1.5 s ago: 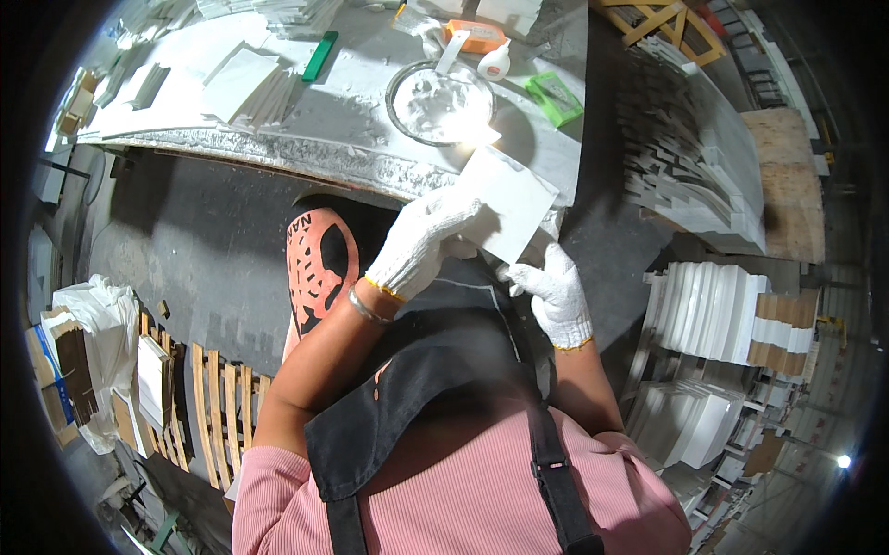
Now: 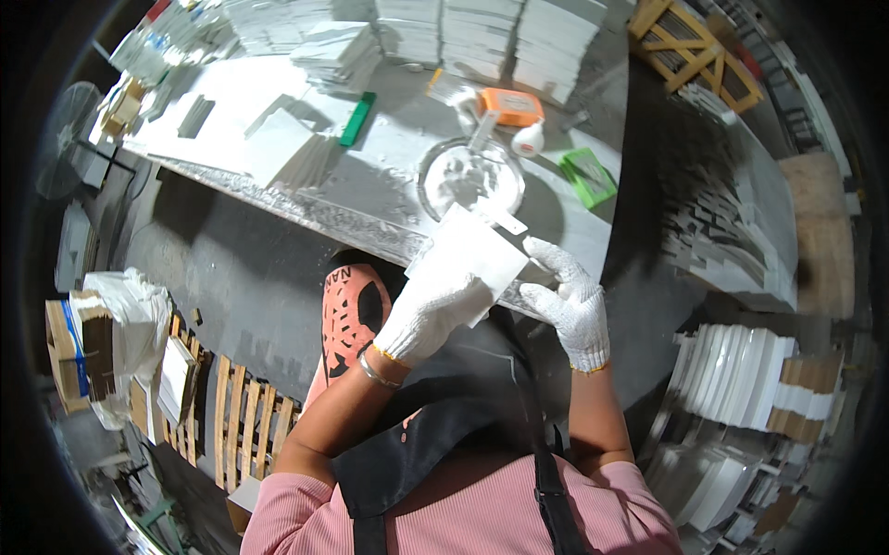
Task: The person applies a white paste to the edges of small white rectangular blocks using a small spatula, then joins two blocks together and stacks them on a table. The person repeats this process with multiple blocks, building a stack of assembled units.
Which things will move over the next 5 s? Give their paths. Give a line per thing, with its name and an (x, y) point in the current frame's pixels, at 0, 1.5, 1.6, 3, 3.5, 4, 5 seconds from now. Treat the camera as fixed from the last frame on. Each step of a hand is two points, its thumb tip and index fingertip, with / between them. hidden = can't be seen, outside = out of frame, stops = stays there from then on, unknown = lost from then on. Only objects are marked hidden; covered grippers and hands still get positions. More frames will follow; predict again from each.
white square marble tile: (469, 261) (419, 235) stops
small white glue bottle: (528, 140) (528, 140) (528, 140) (528, 140) (528, 140) (528, 140) (505, 208)
left hand: (464, 272)/(468, 241) (419, 248)/(420, 227) (419, 247)/(421, 228) (418, 249)/(419, 230) (421, 250)/(421, 229) stops
right hand: (525, 288)/(529, 249) (522, 212)/(518, 200) (521, 212)/(516, 200) (527, 223)/(523, 207) (533, 229)/(527, 215) (548, 167)/(569, 146) (508, 230)/(512, 207)

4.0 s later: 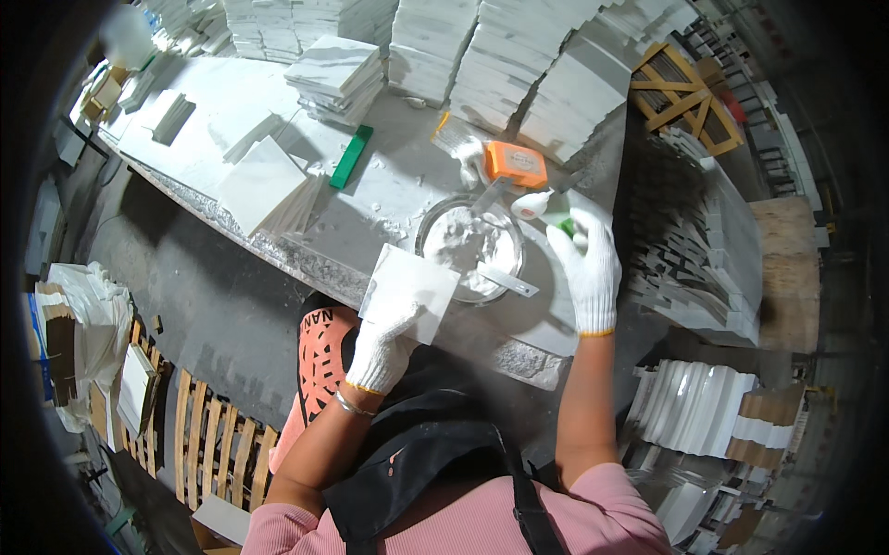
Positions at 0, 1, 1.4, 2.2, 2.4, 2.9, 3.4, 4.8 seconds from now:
white square marble tile: (410, 293) (414, 289) (412, 289) (411, 290) (413, 292) (408, 288) (406, 283) (531, 322)
small metal spatula: (507, 280) (507, 280) (507, 280) (507, 280) (507, 280) (507, 280) (499, 275) (582, 328)
small white glue bottle: (531, 205) (508, 282) (513, 284) (521, 286) (563, 257) (531, 209) stops
left hand: (411, 309)/(407, 283) (416, 307)/(410, 278) (418, 306)/(413, 277) (415, 306)/(412, 280) (414, 307)/(413, 285) (408, 304)/(408, 285) (411, 299)/(405, 274) (535, 333)/(535, 312)
right hand: (546, 233)/(569, 212) (505, 300)/(510, 277) unknown

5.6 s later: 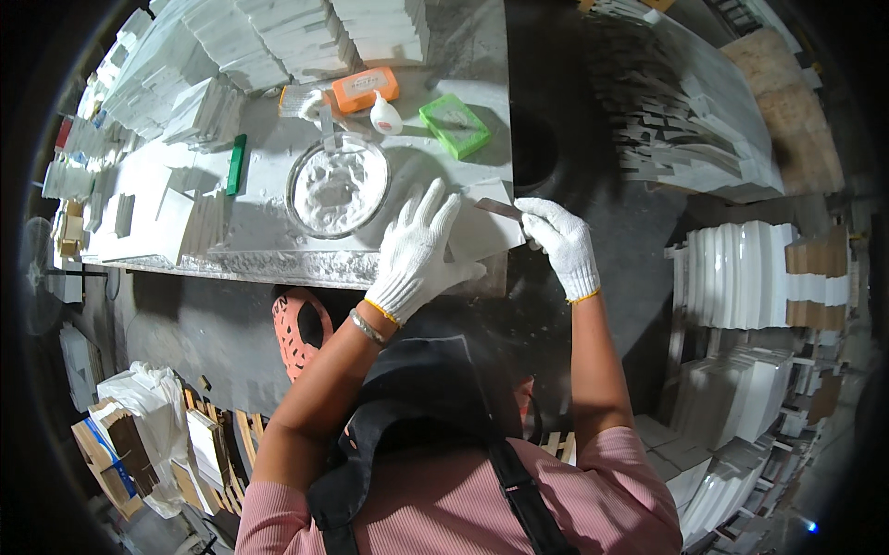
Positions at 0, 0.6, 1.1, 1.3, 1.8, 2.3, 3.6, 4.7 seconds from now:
white square marble tile: (476, 222) (478, 223) (477, 223) (476, 220) (487, 226) hidden (492, 232) (489, 234)
small metal spatula: (501, 210) (518, 219) (507, 221) (510, 248) (531, 225) (526, 238) (528, 244) (519, 271)
left hand: (471, 264)/(452, 196) (474, 264)/(457, 198) (473, 262)/(457, 197) (474, 262)/(458, 197) (497, 262)/(496, 196) unknown
right hand: (531, 221)/(524, 207) (547, 231)/(538, 218) (536, 234)/(527, 221) (540, 252)/(529, 240) (543, 237)/(535, 234) (535, 250)/(516, 238) (537, 245)/(521, 243) (545, 274)/(535, 261)

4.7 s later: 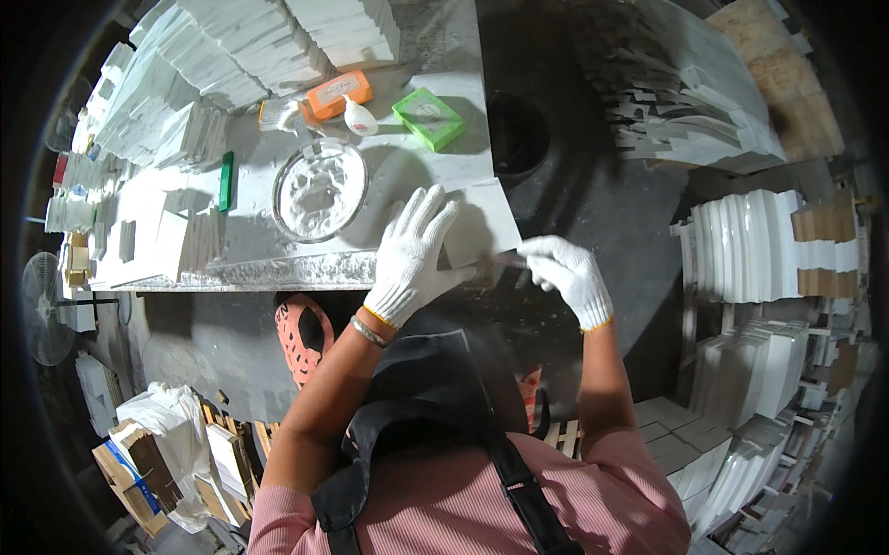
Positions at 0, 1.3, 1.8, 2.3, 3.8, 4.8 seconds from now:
white square marble tile: (475, 223) (430, 283) (472, 226) (479, 223) stops
small metal spatula: (508, 258) (356, 197) stops
light green sanding block: (428, 119) (428, 119) (444, 111) (526, 197) (560, 224) (527, 227)
left hand: (462, 271)/(453, 204) (450, 295)/(440, 276) (475, 275)/(455, 197) (472, 266)/(458, 200) (475, 274)/(447, 210) (462, 265)/(451, 221)
right hand: (536, 259)/(525, 247) (382, 206)/(373, 186) (453, 133)/(454, 93) (526, 210)/(532, 179) (568, 224)/(562, 202) (520, 233)/(544, 198)

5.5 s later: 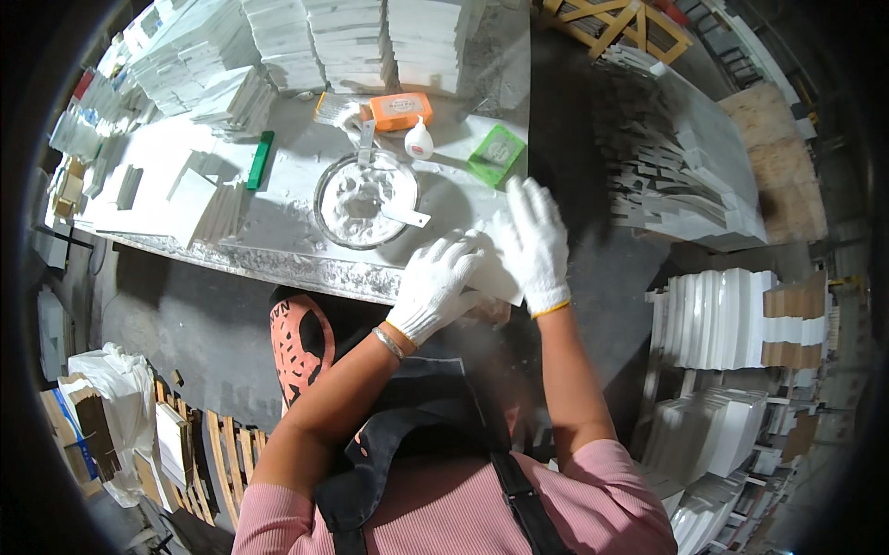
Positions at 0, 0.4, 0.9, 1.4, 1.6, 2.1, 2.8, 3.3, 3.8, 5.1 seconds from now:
white square marble tile: (492, 265) (496, 259) (521, 262) (495, 192) (423, 173) (245, 180) (164, 205) (226, 198) (189, 191) (160, 162)
left hand: (480, 297)/(479, 255) (487, 293)/(485, 253) (489, 302)/(493, 265) (495, 219)/(495, 205) (429, 206)/(424, 190) (219, 205)/(251, 181) (149, 246)/(179, 224) (151, 237)/(157, 214) (154, 228)/(155, 206) (150, 221)/(151, 202)
right hand: (499, 218)/(519, 183) (558, 258)/(558, 252) (556, 259)/(549, 248) (534, 193)/(527, 193) (478, 149)/(468, 160) (352, 145)/(354, 145) (203, 202)/(213, 191) (261, 193)/(277, 178) (224, 173)/(234, 159) (195, 155)/(196, 139)

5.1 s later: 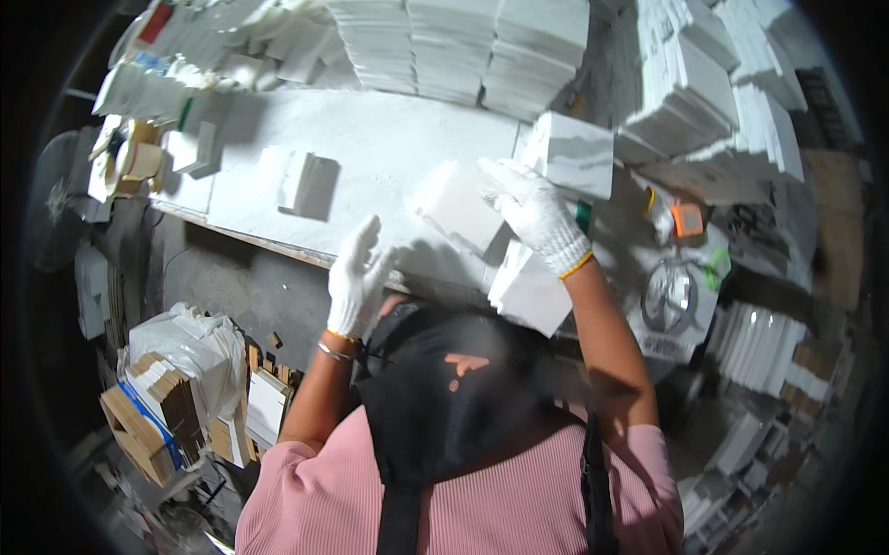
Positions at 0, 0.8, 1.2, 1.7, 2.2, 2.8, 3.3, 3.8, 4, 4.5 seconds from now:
small stack of white marble tiles: (535, 293) (541, 284) (583, 286) (545, 262) (422, 189) (415, 190) (417, 192) (407, 171) (430, 109) outside
left hand: (388, 252)/(370, 219) (385, 249)/(388, 208) (482, 248)/(472, 173) (484, 225)/(497, 152) (394, 144)/(462, 142) (413, 151)/(460, 126) (405, 158)/(462, 141) (396, 152)/(452, 136) (377, 134)/(450, 125) (323, 154)/(380, 129)
right hand: (496, 195)/(486, 167) (535, 321)/(565, 252) (574, 338)/(603, 256) (534, 295)/(576, 238) (419, 239)/(469, 142) (420, 261)/(482, 151) (416, 238)/(449, 131) (405, 219)/(423, 111) (437, 175)/(469, 58) (583, 12)/outside

